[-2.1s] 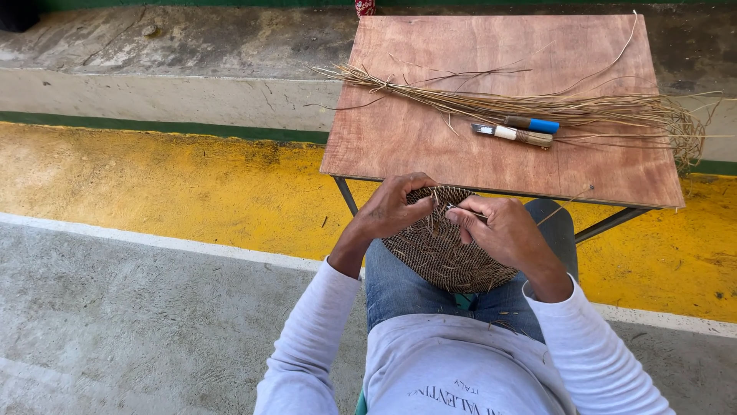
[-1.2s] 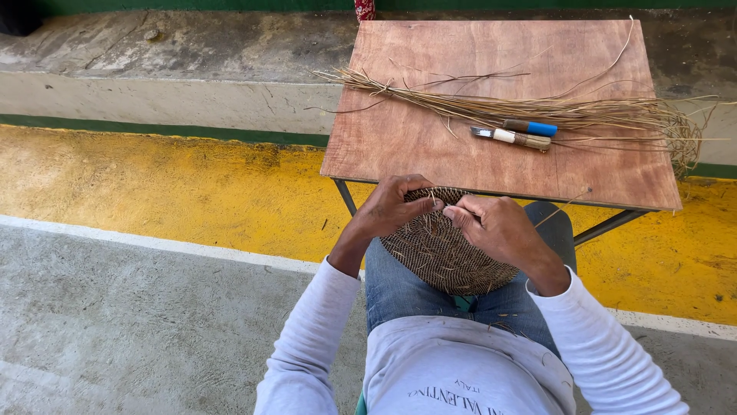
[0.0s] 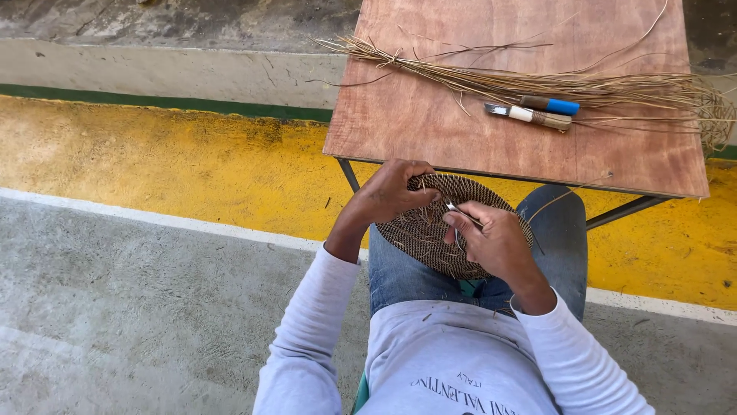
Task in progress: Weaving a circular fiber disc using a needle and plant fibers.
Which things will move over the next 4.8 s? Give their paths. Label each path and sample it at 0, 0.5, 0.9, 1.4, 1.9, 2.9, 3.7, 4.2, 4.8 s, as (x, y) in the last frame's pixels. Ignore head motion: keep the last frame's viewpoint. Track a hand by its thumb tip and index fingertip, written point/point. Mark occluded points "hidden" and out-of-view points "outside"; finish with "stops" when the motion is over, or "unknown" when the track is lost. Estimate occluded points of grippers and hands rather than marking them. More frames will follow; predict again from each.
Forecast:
woven fiber disc: (451, 226) (452, 226) (452, 226) (451, 227) (444, 229) (450, 239) (455, 239) stops
small metal nippers: (459, 217) (457, 210) (457, 210) (459, 217) (497, 202) (482, 226) stops
left hand: (437, 196)/(435, 180) (435, 198)/(433, 187) (435, 197)/(434, 187) (433, 198)/(433, 189) (415, 202)/(416, 186) (455, 208)/(464, 196) (455, 208)/(466, 195) (456, 208)/(465, 197) (468, 211)/(465, 202)
right hand: (447, 215)/(445, 223) (445, 209)/(447, 226) (444, 209)/(446, 226) (445, 216)/(449, 231) (481, 203)/(482, 196) (468, 227)/(469, 236) (469, 219)/(467, 230) stops

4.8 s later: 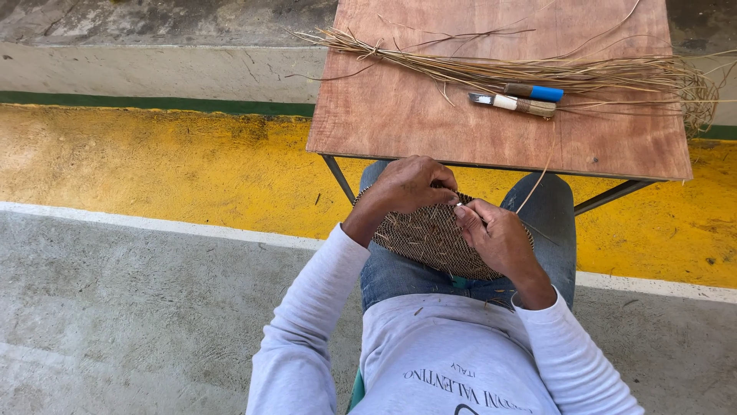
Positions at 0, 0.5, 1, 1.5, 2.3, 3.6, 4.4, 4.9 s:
small metal nippers: (470, 212) (465, 216) (466, 214) (465, 213) (467, 214) (459, 209) (457, 211) (454, 217)
left hand: (455, 203)/(452, 193) (438, 196)/(452, 187) (439, 201)/(452, 189) (444, 199)/(452, 191) (446, 200)/(451, 188) (433, 200)/(430, 181) (441, 200)/(429, 183) (438, 196)/(428, 185)

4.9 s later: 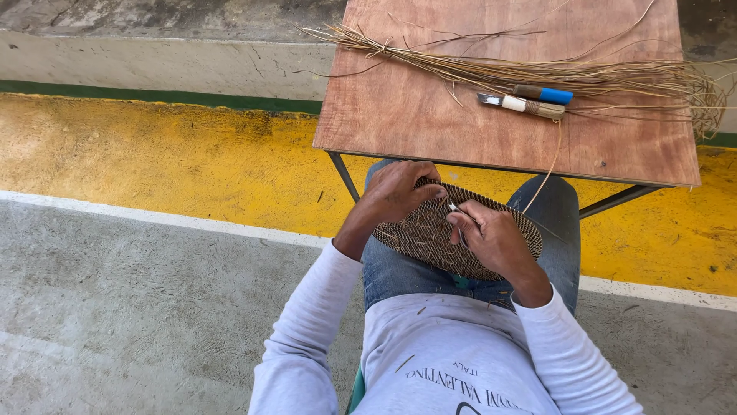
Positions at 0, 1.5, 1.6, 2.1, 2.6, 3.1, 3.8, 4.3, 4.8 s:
woven fiber disc: (454, 231) (454, 231) (454, 231) (455, 230) (447, 229) (470, 144) (517, 197) (520, 199) (509, 201)
small metal nippers: (461, 217) (462, 212) (461, 212) (462, 210) (476, 191) (566, 173) (651, 191) (636, 194) (617, 186)
left hand: (445, 195)/(435, 184) (443, 203)/(437, 182) (443, 203)/(437, 181) (442, 202)/(436, 180) (424, 165)/(424, 165) (398, 156)/(405, 143) (468, 175)/(471, 163) (480, 172)/(479, 162) (460, 160)/(466, 150)
right hand: (450, 213)/(454, 222) (449, 208)/(454, 224) (449, 207)/(454, 224) (450, 206)/(454, 224) (456, 202)/(468, 189) (541, 163)/(539, 167) (635, 177)/(625, 177) (623, 186)/(613, 186) (593, 186)/(595, 178)

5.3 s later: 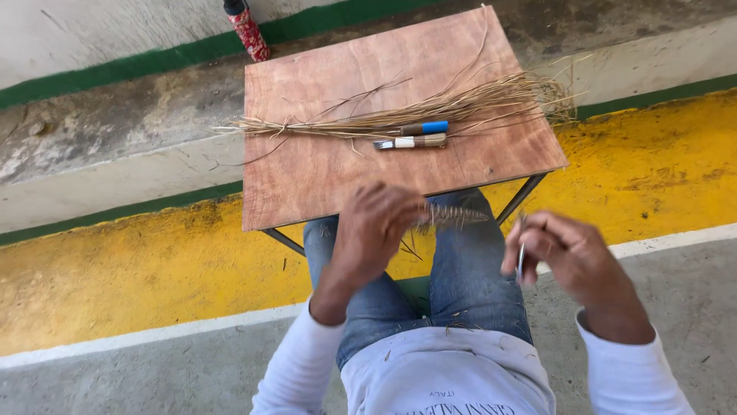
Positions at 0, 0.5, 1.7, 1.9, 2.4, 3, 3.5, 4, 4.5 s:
woven fiber disc: (435, 216) (412, 268) (410, 274) (409, 274) (413, 278) (421, 252) (425, 243) (429, 243) (434, 241)
small metal nippers: (522, 249) (465, 320) (463, 320) (461, 323) (479, 321) (488, 267) (484, 244) (492, 244) (509, 227)
left hand: (418, 220)/(420, 205) (419, 308)/(421, 290) (418, 314)/(421, 301) (419, 315)/(421, 302) (423, 328)/(428, 314) (423, 257)/(418, 245) (428, 238)/(425, 227) (446, 226)/(440, 217) (474, 187)/(472, 185)
right hand: (529, 229)/(516, 235) (463, 316)/(458, 331) (459, 308)/(462, 336) (459, 313)/(466, 340) (468, 311)/(477, 334) (467, 264)/(475, 248) (453, 250)/(467, 233) (482, 232)/(479, 227) (500, 230)/(492, 224)

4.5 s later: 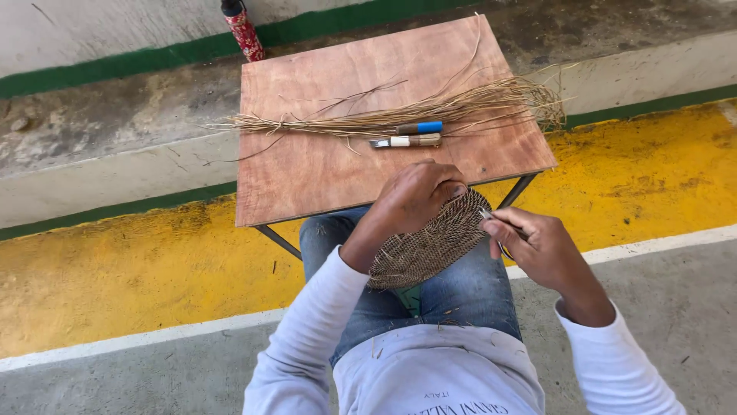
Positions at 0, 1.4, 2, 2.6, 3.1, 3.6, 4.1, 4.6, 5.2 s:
small metal nippers: (497, 225) (493, 210) (485, 210) (487, 210) (489, 207) (488, 209) (481, 213) stops
right hand: (489, 227)/(481, 222) (478, 205)/(476, 222) (474, 210)/(473, 218) (476, 206)/(473, 214) (477, 202)/(477, 219) (476, 203)/(476, 220) (468, 213)/(469, 220) (472, 209)/(472, 221) (469, 206)/(470, 222)

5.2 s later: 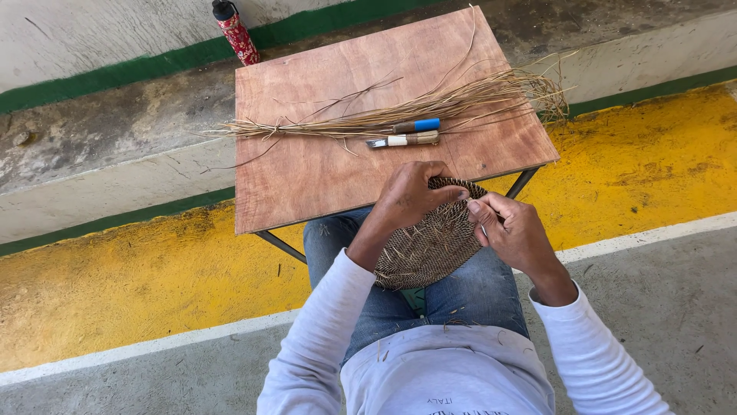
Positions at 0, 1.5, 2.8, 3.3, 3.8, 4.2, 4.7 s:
small metal nippers: (483, 211) (473, 211) (477, 213) (476, 211) (476, 212) (475, 210) (472, 226)
right hand: (470, 207)/(471, 223) (464, 211)/(463, 215) (468, 212)/(465, 219) (466, 212)/(465, 219) (467, 211)/(467, 221) (464, 209)/(469, 224) (459, 232)/(460, 234)

